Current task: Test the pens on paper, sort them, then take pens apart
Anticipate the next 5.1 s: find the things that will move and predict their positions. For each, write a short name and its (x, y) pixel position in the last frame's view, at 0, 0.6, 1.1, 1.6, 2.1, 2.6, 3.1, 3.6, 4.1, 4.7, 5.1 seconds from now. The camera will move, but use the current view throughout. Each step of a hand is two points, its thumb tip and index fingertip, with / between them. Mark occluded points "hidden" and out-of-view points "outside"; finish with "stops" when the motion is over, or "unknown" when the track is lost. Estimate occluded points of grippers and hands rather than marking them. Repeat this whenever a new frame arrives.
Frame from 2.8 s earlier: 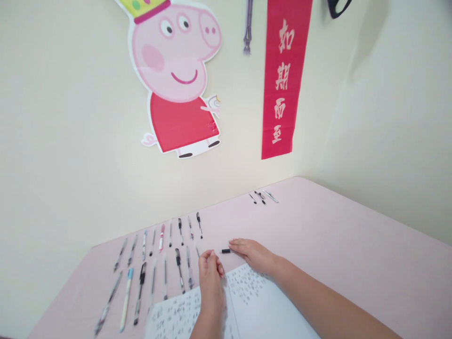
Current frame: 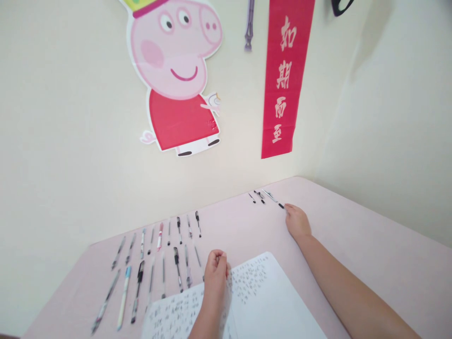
clear pen barrel: (198, 258) (198, 258) (198, 258) (198, 258) (198, 258) (198, 258) (198, 258) (201, 250) (216, 263) (222, 276) (229, 280)
left hand: (227, 251)/(225, 257) (227, 253)/(225, 259) (227, 253)/(225, 259) (227, 253)/(225, 259) (227, 253)/(225, 258) (228, 253)/(226, 259) (205, 252)/(201, 251) (203, 252)/(198, 248) (204, 252)/(205, 249) (212, 251)/(215, 247) (219, 251)/(221, 252)
right hand: (290, 215)/(282, 207) (286, 216)/(277, 208) (297, 213)/(290, 201) (303, 218)/(300, 214) (305, 222)/(302, 221) (300, 219)/(298, 218) (215, 253)/(219, 250) (205, 260)/(210, 261) (218, 267)/(223, 274) (219, 247)/(221, 251) (219, 244)/(215, 249)

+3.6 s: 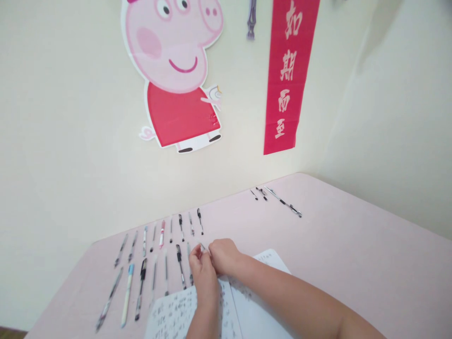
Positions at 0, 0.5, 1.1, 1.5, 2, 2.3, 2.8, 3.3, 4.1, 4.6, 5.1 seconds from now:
clear pen barrel: (203, 250) (219, 263) (226, 279) (233, 285) (236, 274) (236, 277) (230, 263) (229, 251) (221, 242) (220, 245) (219, 246)
left hand: (205, 250)/(200, 246) (206, 250)/(208, 247) (214, 248)/(218, 245) (221, 248)/(223, 249) (228, 249)/(232, 252) (226, 250)/(227, 251) (215, 247)/(216, 244) (210, 248)/(211, 246) (211, 248)/(211, 241) (214, 247)/(215, 243) (213, 247)/(215, 246)
right hand: (207, 258)/(213, 258) (220, 264)/(226, 271) (222, 245)/(223, 249) (222, 241)/(217, 247) (227, 233)/(225, 239) (229, 240)/(228, 241) (229, 249)/(227, 249) (229, 250)/(228, 251) (232, 234)/(238, 247) stops

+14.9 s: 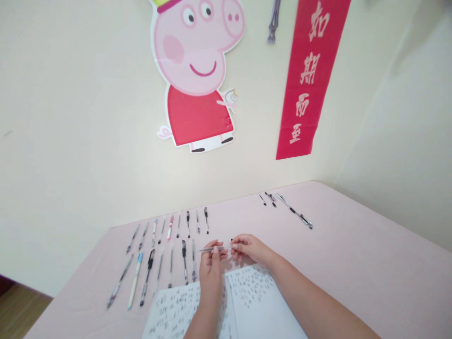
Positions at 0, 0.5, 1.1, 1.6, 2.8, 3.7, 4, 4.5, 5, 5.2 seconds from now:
clear pen barrel: (220, 249) (219, 250) (220, 252) (216, 251) (226, 251) (232, 253) stops
thin ink refill: hidden hidden hidden (220, 252) (238, 238) (232, 239) stops
left hand: (216, 247)/(216, 243) (213, 247)/(215, 247) (221, 249)/(221, 251) (210, 247)/(213, 249) (223, 248)/(223, 251) stops
right hand: (232, 247)/(231, 247) (232, 248)/(232, 249) (230, 267)/(230, 261) (231, 259)/(233, 258) (254, 240)/(252, 241) (242, 251)/(240, 252) (248, 259)/(246, 259) (234, 260)/(228, 238) (236, 252)/(233, 245) (238, 248)/(235, 245)

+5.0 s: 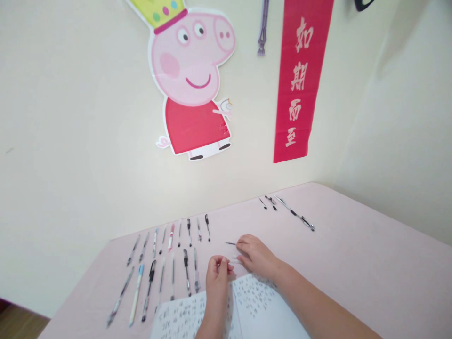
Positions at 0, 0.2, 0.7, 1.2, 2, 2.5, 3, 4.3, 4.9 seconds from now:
thin ink refill: (232, 244) (234, 244) (229, 244) (234, 239) (282, 219) (288, 216) (288, 216) (291, 219) (291, 219)
small black pen end plug: (239, 248) (240, 248) hidden hidden hidden hidden hidden (297, 225) (297, 225)
right hand: (239, 258)/(235, 252) (241, 254)/(238, 252) (239, 264)/(227, 254) (246, 249)/(234, 241) (292, 233)/(281, 220) (296, 231)/(286, 219) (296, 230)/(287, 218) (250, 245)/(242, 243) (219, 255)/(213, 243)

